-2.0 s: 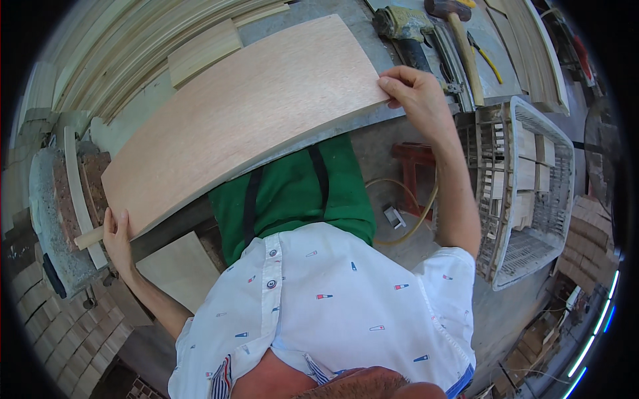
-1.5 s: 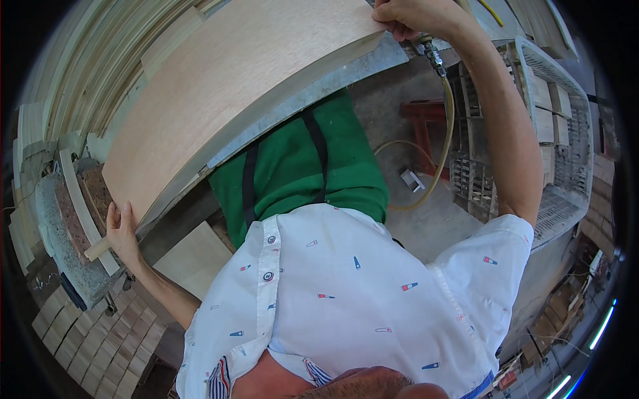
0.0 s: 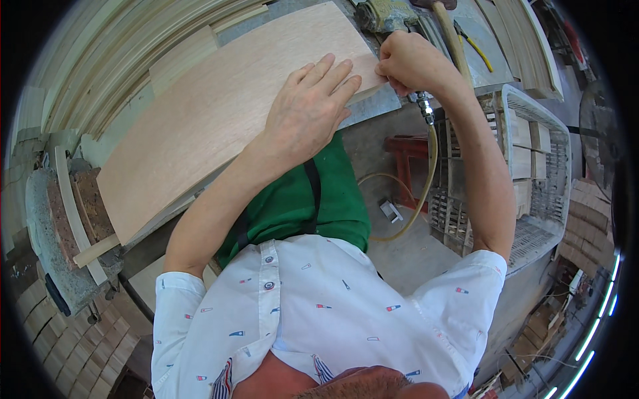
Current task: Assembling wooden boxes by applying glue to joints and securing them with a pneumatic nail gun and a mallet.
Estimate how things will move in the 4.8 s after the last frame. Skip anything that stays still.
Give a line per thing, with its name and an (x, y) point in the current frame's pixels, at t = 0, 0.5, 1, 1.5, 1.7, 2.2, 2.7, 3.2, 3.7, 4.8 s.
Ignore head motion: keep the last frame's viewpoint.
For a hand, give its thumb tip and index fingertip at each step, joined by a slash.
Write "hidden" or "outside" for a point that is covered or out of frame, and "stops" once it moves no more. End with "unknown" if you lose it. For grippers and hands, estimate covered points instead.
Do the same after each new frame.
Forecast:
wooden box with plywood bottom: (228, 112) (228, 110) (221, 118) (222, 124) (222, 124) (220, 120) (218, 117) (219, 118) (220, 117) (154, 179)
pneumatic nail gun: (389, 25) (397, 35) (459, 36) (443, 93) (441, 92) (440, 89) (437, 43) (420, 31) (421, 35) (117, 184)
right hand: (388, 67)/(395, 74) (383, 40)/(406, 28) (459, 42)/(464, 50) (450, 108)/(460, 108) (449, 105)/(459, 105) (450, 107)/(459, 105) (447, 56)/(455, 58) (421, 43)/(433, 42) (424, 47)/(435, 46) (138, 187)/(141, 156)

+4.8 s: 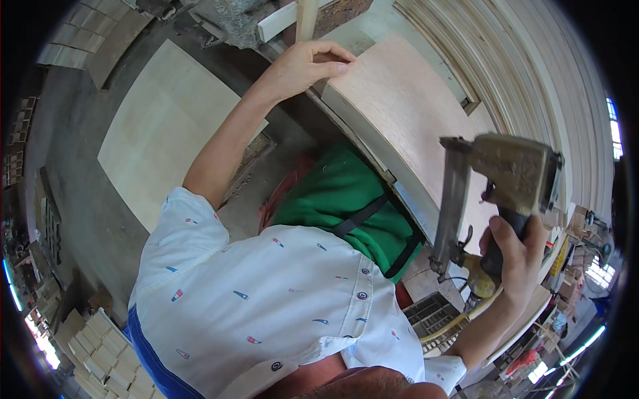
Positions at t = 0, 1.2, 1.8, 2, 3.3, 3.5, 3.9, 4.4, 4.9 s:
wooden box with plywood bottom: (419, 135) (406, 140) (407, 118) (408, 117) (426, 143) (426, 144) (427, 158) stops
pneumatic nail gun: (504, 199) (407, 94) (474, 198) (472, 202) (485, 274) (486, 271) (493, 303) (489, 308) (499, 309)
left hand: (344, 68)/(352, 61) (352, 71)/(358, 53) (347, 68)/(355, 52) (346, 66)/(353, 51) (337, 58)/(342, 45) (337, 57)/(340, 44) (327, 53)/(333, 41) (318, 46)/(323, 35) (323, 55)/(329, 43)
right hand: (496, 219)/(503, 209) (402, 118)/(416, 119) (464, 218)/(473, 206) (462, 225)/(470, 210) (474, 288)/(481, 282) (473, 286)/(480, 281) (483, 311)/(488, 305) (480, 315)/(483, 310) (492, 321)/(496, 318)

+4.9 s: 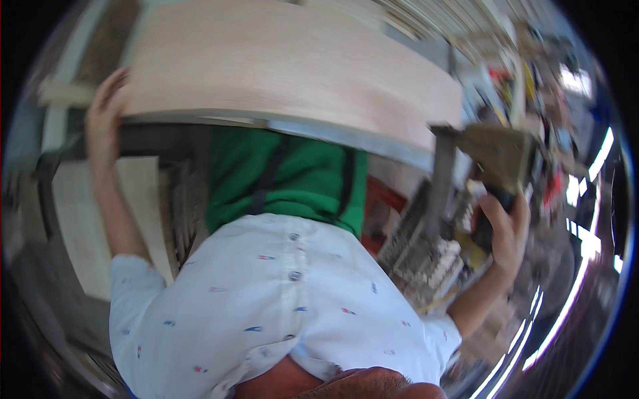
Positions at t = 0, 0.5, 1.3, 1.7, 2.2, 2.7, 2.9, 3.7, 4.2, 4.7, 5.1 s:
wooden box with plywood bottom: (300, 72) (179, 80) (131, 108) (144, 100) (263, 59) (326, 73) (331, 75) (298, 62) outside outside (72, 302)
pneumatic nail gun: (487, 180) outside outside outside (463, 33) (491, 128) (466, 113) (461, 131) stops
left hand: (121, 88)/(124, 69) (138, 84)/(141, 64) (141, 83)/(146, 62) (144, 82)/(148, 62) (138, 87)/(146, 57) (121, 86)/(129, 59) (120, 87)/(129, 61) (151, 120)/(148, 94) unknown
right hand: (487, 197)/(490, 190) outside (165, 8)/outside (163, 5)/outside (465, 47)/(471, 44) (488, 132)/(495, 133) (464, 128)/(475, 124) (465, 148)/(446, 132) (484, 140)/(493, 126) (475, 88)/(478, 73) (287, 67)/(284, 23)

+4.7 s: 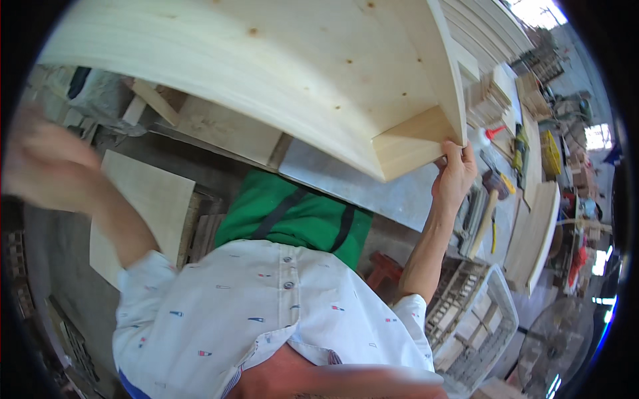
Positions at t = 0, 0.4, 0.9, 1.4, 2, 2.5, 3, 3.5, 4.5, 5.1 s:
wooden box with plywood bottom: (300, 65) (129, 156) (104, 296) (124, 298) (126, 291) (95, 217) stops
long pale wooden plank: hidden hidden hidden hidden hidden (357, 1) (357, 1) outside (379, 2) (400, 13)
small wooden end board: (350, 84) (350, 84) (350, 84) (350, 84) (350, 84) (350, 84) (350, 84) (350, 84) (341, 81) (382, 113)
right hand: (451, 141)/(455, 128) (276, 117)/(281, 90) (229, 192)/(227, 187) (238, 190)/(238, 188) (249, 194)/(247, 190) (337, 128)/(333, 126) (450, 64)/(471, 49) (416, 47)/(427, 20) (338, 100)/(344, 71) (374, 143)/(394, 93)

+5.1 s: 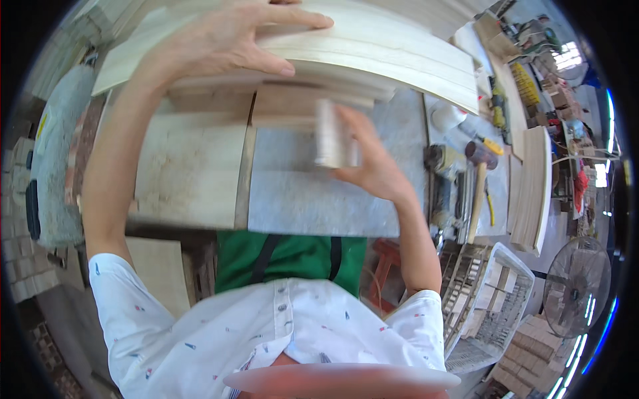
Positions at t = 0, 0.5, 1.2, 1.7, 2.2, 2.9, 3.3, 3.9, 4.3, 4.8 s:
long pale wooden plank: (295, 42) (191, 147) (204, 159) (297, 154) (328, 158) (339, 166) (339, 158) (329, 160) (327, 157) (299, 160)
small wooden end board: (334, 135) (393, 190) (393, 192) (391, 194) (385, 194) (383, 193) (386, 190) (381, 196) (381, 196) (387, 200)
left hand: (296, 77)/(306, 24) (277, 174)/(316, 135) (268, 172)/(301, 132) (242, 181)/(279, 129) (240, 191)/(280, 135) (264, 201)/(295, 125) (391, 196)/(421, 182) (397, 190)/(407, 186) (396, 191)/(405, 187) (398, 188)/(403, 182)
right hand: (334, 172)/(342, 107) (387, 211)/(402, 173) (385, 214)/(408, 170) (384, 214)/(397, 171) (380, 201)/(397, 144) (379, 198)/(398, 144) (379, 198)/(396, 144) (381, 198)/(393, 145) (380, 197)/(392, 145) (435, 182)/(455, 175)

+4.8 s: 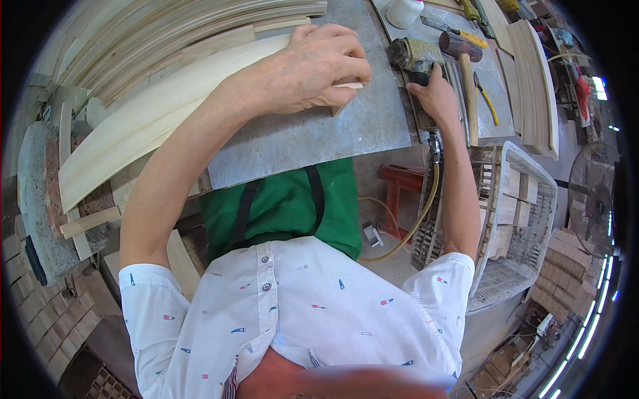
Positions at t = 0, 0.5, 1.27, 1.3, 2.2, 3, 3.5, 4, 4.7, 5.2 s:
pneumatic nail gun: (421, 72) (483, 86) (453, 91) (453, 92) (475, 98) (417, 114) (415, 117) (415, 119) (415, 120) (474, 57)
long pale wooden plank: (195, 95) (187, 101) (186, 98) (186, 99) (181, 101) (245, 81) (244, 82) (247, 78) (208, 96) (208, 103)
small wooden end board: (339, 107) (333, 109) (329, 112) (329, 112) (335, 102) (344, 78) (343, 79) (345, 79) (347, 101) (342, 104)
left hand: (346, 88)/(353, 80) (340, 88)/(358, 76) (360, 87)/(391, 31) (361, 86)/(391, 30) (352, 68)/(375, 30) (320, 51)/(331, 38) (316, 52)/(330, 37) (317, 51)/(327, 37) (322, 51)/(336, 40) (331, 48)/(343, 38)
right hand: (412, 84)/(434, 72) (484, 92)/(486, 97) (453, 113)/(460, 99) (452, 113)/(459, 99) (470, 119)/(475, 114) (419, 127)/(426, 127) (415, 131)/(423, 127) (415, 133)/(421, 123) (410, 134)/(417, 125) (477, 72)/(471, 70)

